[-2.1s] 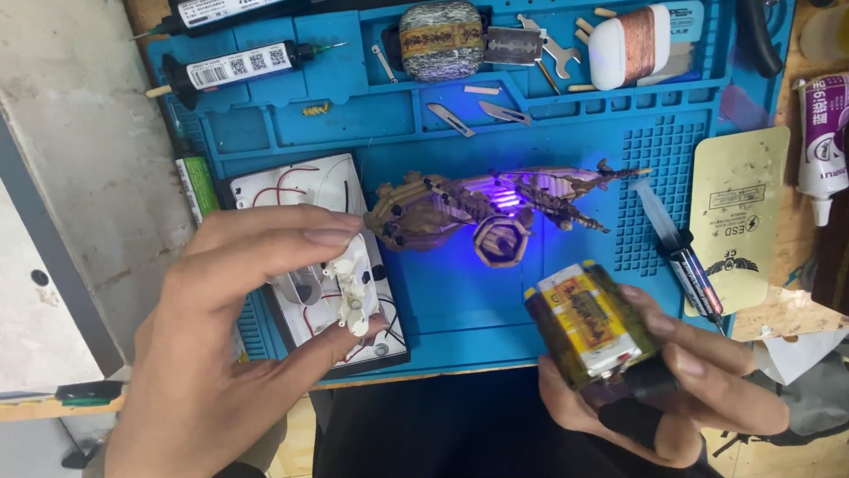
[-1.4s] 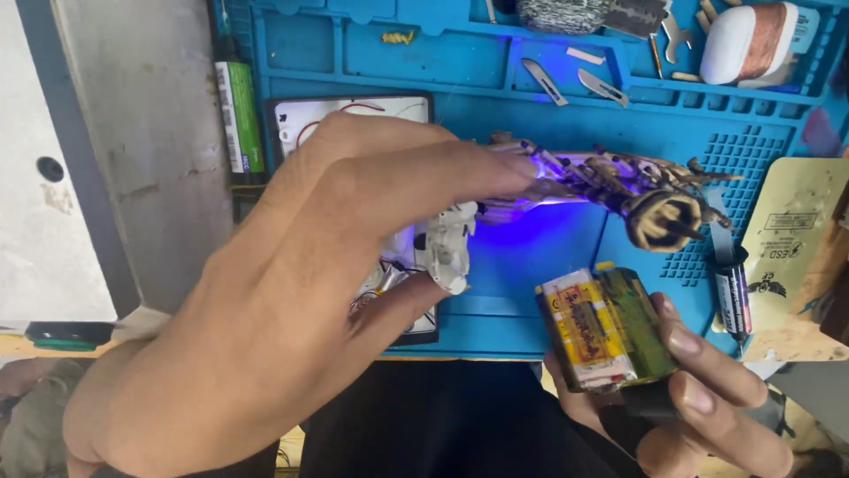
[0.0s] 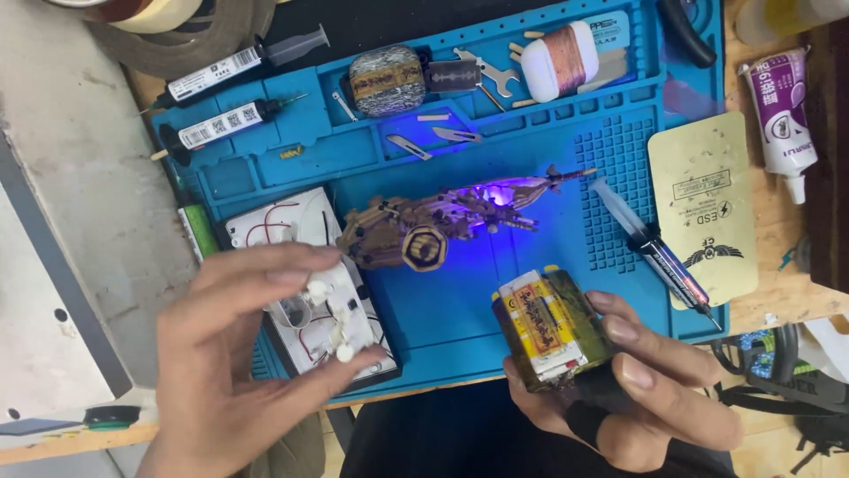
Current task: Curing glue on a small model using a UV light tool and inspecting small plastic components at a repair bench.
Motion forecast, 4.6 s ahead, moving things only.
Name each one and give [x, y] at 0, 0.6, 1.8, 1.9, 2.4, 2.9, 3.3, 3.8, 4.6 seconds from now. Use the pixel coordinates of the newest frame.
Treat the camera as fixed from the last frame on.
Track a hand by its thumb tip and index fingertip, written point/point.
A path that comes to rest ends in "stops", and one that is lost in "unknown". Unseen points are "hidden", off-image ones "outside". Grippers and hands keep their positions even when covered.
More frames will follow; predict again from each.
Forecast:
small white plastic component: [337, 312] [265, 291] [211, 261] [205, 259] [202, 262] [201, 263] [212, 263] stops
yellow-taped battery-powered tool: [552, 333] [514, 360] [474, 348] [480, 349] [500, 349] [559, 354] [526, 352] [562, 337] [558, 351]
left hand: [373, 358]/[306, 268] [331, 329]/[147, 300] [268, 285]/[147, 284] [266, 282]/[139, 285] [274, 271]/[129, 286] [278, 263]/[131, 286] [273, 281]/[141, 292] [282, 281]/[151, 284] [266, 279]/[141, 292]
right hand: [519, 357]/[605, 394] [491, 407]/[569, 384] [458, 395]/[503, 381] [458, 380]/[512, 382] [448, 379]/[526, 433] [513, 364]/[590, 409] [513, 367]/[557, 412] [524, 372]/[528, 384] [547, 397]/[562, 349]

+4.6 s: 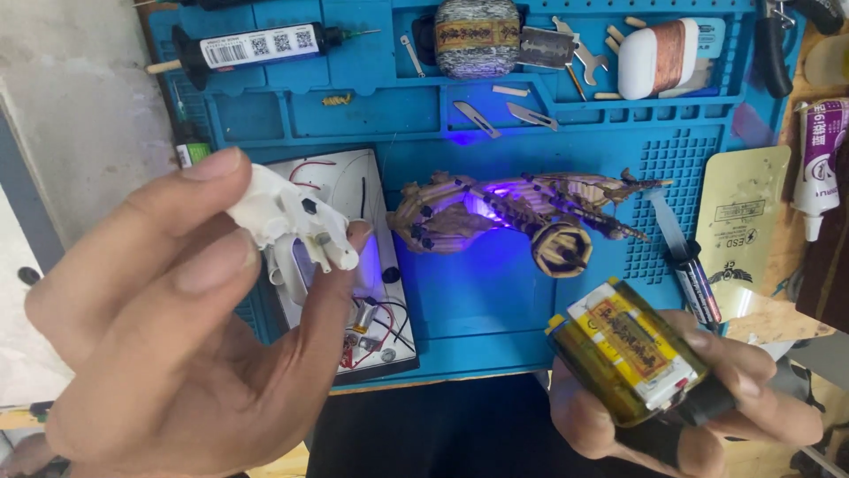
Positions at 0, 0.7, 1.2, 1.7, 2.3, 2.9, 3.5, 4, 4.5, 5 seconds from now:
small white plastic component: [292, 216] [277, 203] [327, 227] [378, 249] [367, 252] [358, 259] [334, 222] [326, 222] [326, 224] [326, 217]
yellow-taped battery-powered tool: [627, 356] [644, 355] [621, 362] [646, 358] [611, 352] [541, 355] [554, 348] [549, 346] [552, 346] [562, 341]
left hand: [336, 245]/[225, 251] [315, 223]/[201, 228] [365, 216]/[255, 297] [376, 227]/[378, 333] [378, 241]/[352, 335] [372, 263]/[329, 345] [372, 232]/[370, 247] [399, 218]/[371, 235] [405, 210]/[367, 234] [405, 205]/[364, 226]
right hand: [614, 403]/[631, 355] [624, 362]/[610, 422] [569, 374]/[673, 444] [629, 389]/[677, 443] [563, 380]/[672, 431] [511, 376]/[582, 377] [513, 374]/[577, 398] [508, 376]/[572, 402] [509, 367]/[573, 403] [520, 362]/[585, 380]

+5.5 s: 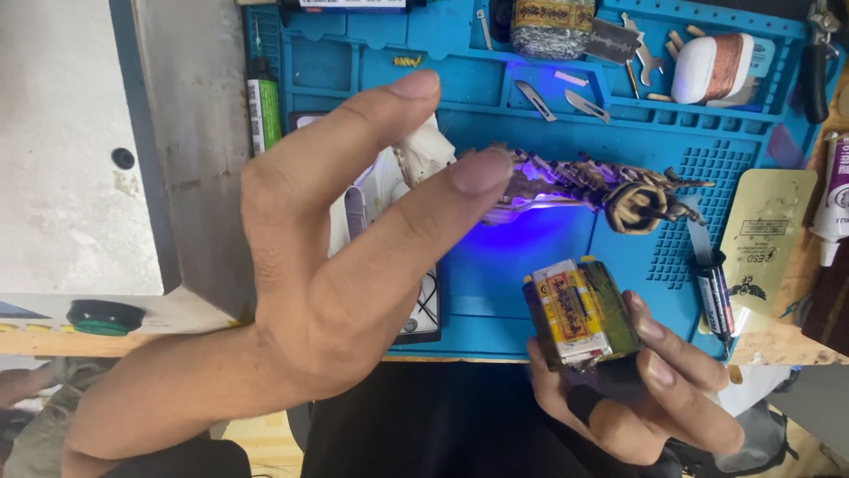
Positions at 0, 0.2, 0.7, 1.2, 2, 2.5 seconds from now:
small white plastic component: [424, 151] [436, 153] [442, 165] [439, 158] [462, 208] hidden
yellow-taped battery-powered tool: [580, 316] [603, 311] [582, 299] [633, 315] [714, 339] [729, 401]
left hand: [490, 157]/[476, 147] [484, 181]/[488, 147] [420, 158]/[512, 158] [485, 172]/[496, 149] [484, 225]/[443, 170] unknown
right hand: [539, 339]/[594, 370] [553, 339]/[619, 397] [534, 327]/[596, 372] [590, 332]/[642, 372] [669, 351]/[794, 464] [721, 367]/[772, 410]

